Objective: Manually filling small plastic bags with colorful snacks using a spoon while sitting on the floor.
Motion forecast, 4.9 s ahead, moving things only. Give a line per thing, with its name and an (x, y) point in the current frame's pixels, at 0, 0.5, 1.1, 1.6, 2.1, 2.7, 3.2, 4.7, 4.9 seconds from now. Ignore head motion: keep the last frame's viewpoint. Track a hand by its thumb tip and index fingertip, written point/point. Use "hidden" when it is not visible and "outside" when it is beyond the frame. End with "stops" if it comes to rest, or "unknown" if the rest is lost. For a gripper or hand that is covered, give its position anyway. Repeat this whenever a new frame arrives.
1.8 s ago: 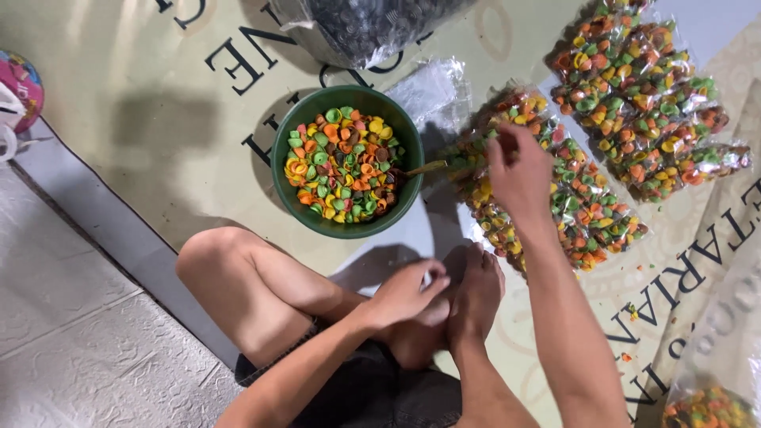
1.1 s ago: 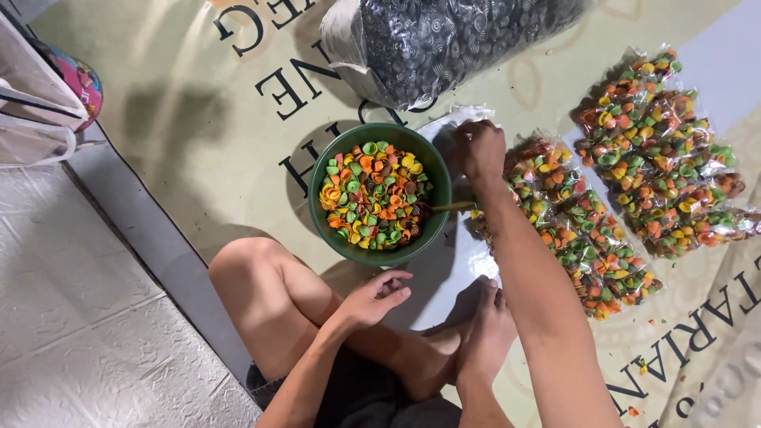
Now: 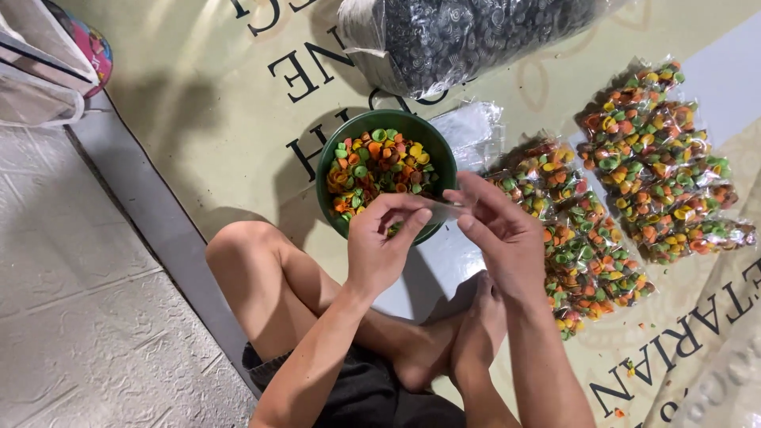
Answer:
small clear plastic bag: (438, 210) (422, 239) (422, 250) (404, 247) (412, 237) (401, 237) (398, 250) (417, 254) (406, 253)
left hand: (429, 213)/(424, 206) (405, 256)/(382, 193) (421, 262)/(415, 243) (405, 247)/(413, 229) (405, 236)/(415, 233) (399, 247)/(398, 225) (414, 281)/(413, 236) (408, 282)/(419, 239) (407, 275)/(415, 242)
right hand: (458, 218)/(467, 179) (446, 239)/(448, 224) (422, 272)/(430, 241) (421, 263)/(417, 265) (408, 257)/(409, 244) (409, 263)/(413, 241) (413, 258)/(408, 260) (401, 272)/(393, 266) (394, 269)/(387, 271)

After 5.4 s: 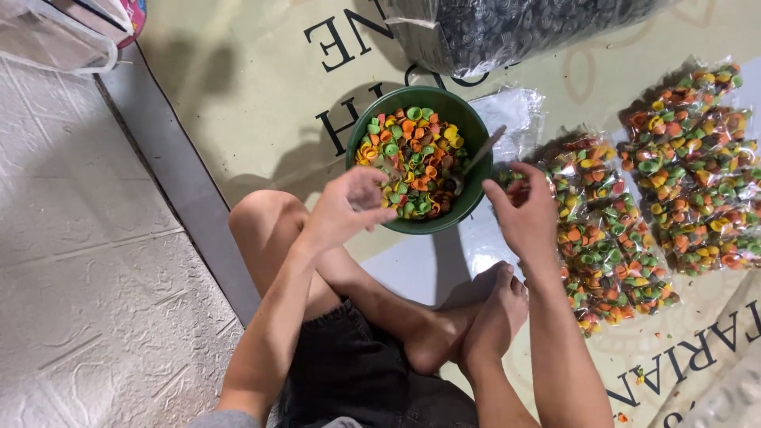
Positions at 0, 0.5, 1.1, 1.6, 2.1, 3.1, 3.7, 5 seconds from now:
metal spoon: (478, 156) (479, 155) (395, 142) (451, 160) (458, 161) (478, 184) (514, 182) (470, 195)
small clear plastic bag: (375, 190) (352, 170) (343, 165) (357, 172) (374, 169) (382, 171) (420, 193) (369, 166)
left hand: (395, 216)/(387, 182) (374, 197)/(365, 161) (363, 195)/(354, 154) (376, 201)/(369, 159) (393, 192)/(382, 151) (400, 192)/(387, 155) (430, 222)/(427, 184) (386, 177)/(375, 148)
right hand: (483, 184)/(512, 171) (493, 135)/(488, 133) (407, 133)/(401, 140) (457, 148)/(457, 157) (493, 140)/(467, 154) (530, 170)/(507, 174) (580, 178)/(549, 180) (486, 183)/(467, 190)

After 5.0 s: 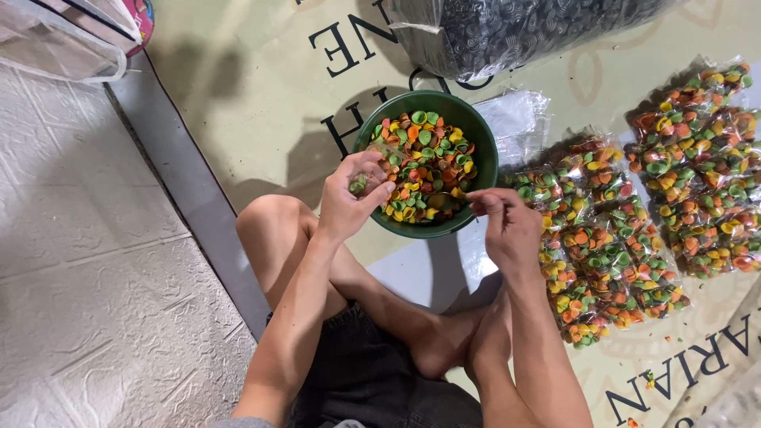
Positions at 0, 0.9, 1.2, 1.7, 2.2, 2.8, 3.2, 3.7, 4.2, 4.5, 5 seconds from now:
metal spoon: (472, 202) (495, 197) (513, 197) (503, 193) (473, 195) (466, 196) (460, 193) (472, 197) (497, 199) (495, 192) (451, 206)
small clear plastic bag: (372, 174) (392, 185) (416, 204) (383, 175) (379, 173) (381, 173) (383, 174) (385, 174) (425, 200) (402, 184) (391, 172)
left hand: (389, 184)/(378, 155) (407, 199)/(401, 170) (430, 222)/(425, 186) (399, 192)/(389, 162) (395, 189)/(384, 161) (398, 189)/(388, 161) (400, 193)/(390, 165) (399, 191)/(390, 162) (434, 229)/(435, 193) (422, 206)/(420, 172) (405, 179)/(396, 154)
right hand: (488, 190)/(469, 197) (550, 184)/(525, 187) (580, 191)/(550, 191) (545, 189)/(516, 194) (489, 195)/(479, 194) (492, 182)/(470, 187) (491, 179)/(469, 188) (515, 182)/(493, 186) (544, 200)/(518, 199) (566, 226)/(536, 205) (465, 196)/(448, 202)

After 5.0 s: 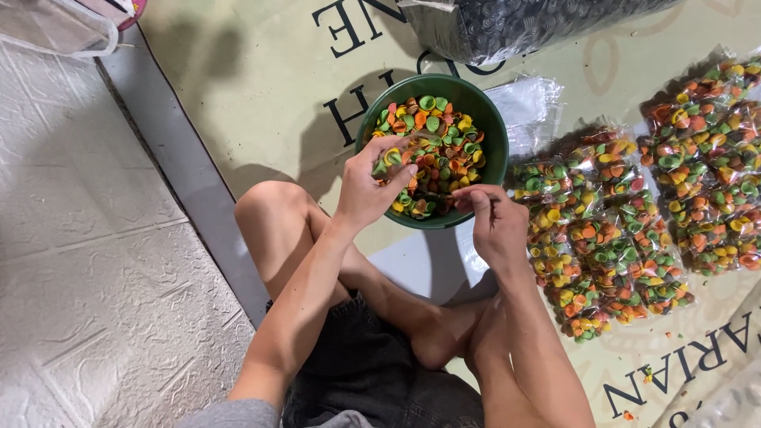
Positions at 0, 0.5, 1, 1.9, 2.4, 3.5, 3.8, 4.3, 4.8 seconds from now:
metal spoon: (458, 197) (482, 194) (522, 198) (513, 190) (513, 195) (518, 201) (501, 202) (515, 204) (528, 189)
small clear plastic bag: (397, 159) (402, 159) (423, 179) (438, 187) (444, 190) (439, 193) (439, 194) (435, 189) (409, 169)
left hand: (411, 168)/(403, 141) (414, 168)/(407, 141) (427, 193)/(431, 157) (432, 215)/(434, 180) (424, 181)/(434, 165) (425, 193)/(434, 167) (433, 204)/(440, 172) (418, 184)/(428, 169) (403, 175)/(408, 149)
right hand: (474, 187)/(455, 193) (525, 179)/(502, 184) (590, 183)/(561, 180) (571, 203)/(539, 195) (571, 205)/(539, 197) (592, 213)/(558, 199) (555, 207)/(525, 200) (572, 218)/(543, 206) (607, 223)/(571, 203)

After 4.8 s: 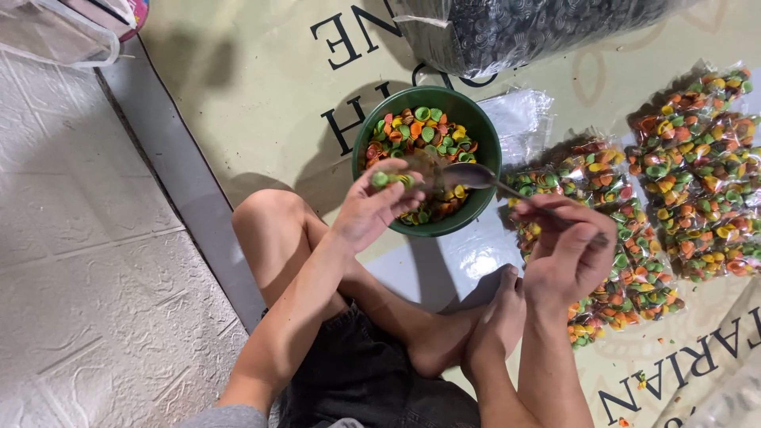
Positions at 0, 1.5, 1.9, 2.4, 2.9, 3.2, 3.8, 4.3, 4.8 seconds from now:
metal spoon: (518, 196) (514, 198) (538, 200) (516, 195) (469, 199) (472, 200) (484, 201) (537, 201) (511, 196)
small clear plastic bag: (404, 178) (399, 174) (426, 194) (418, 182) (379, 153) (381, 159) (388, 163) (425, 195) (408, 184)
left hand: (398, 184)/(403, 159) (370, 161)/(392, 149) (395, 179)/(422, 170) (406, 189)/(420, 168) (364, 164)/(372, 146) (364, 166)/(373, 144) (368, 169)/(382, 146) (400, 189)/(424, 175) (407, 191)/(418, 165)
right hand: (594, 227)/(560, 209) (573, 189)/(549, 183) (602, 202)/(578, 197) (579, 223)/(551, 204) (487, 188)/(466, 192) (507, 186)/(485, 191) (530, 187)/(509, 187) (604, 201)/(585, 195) (580, 221)/(549, 206)

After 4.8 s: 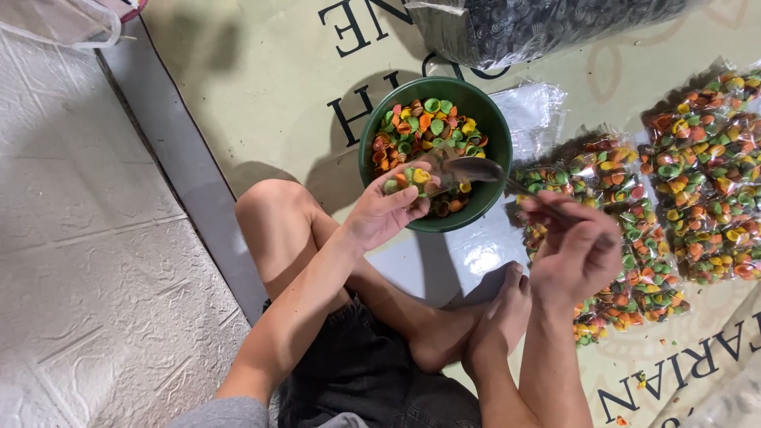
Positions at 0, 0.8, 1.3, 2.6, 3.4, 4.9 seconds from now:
metal spoon: (527, 194) (477, 195) (474, 192) (553, 201) (500, 197) (502, 201)
small clear plastic bag: (419, 178) (392, 151) (395, 153) (427, 181) stops
left hand: (417, 185)/(429, 159) (366, 159)/(386, 139) (370, 159)/(390, 136) (405, 188)/(431, 164) (413, 192)/(430, 163) (422, 202)/(437, 173)
right hand: (598, 222)/(566, 206) (503, 186)/(478, 186) (504, 183)/(482, 186) (625, 202)/(601, 197) (549, 219)/(525, 208) (558, 221)/(528, 209)

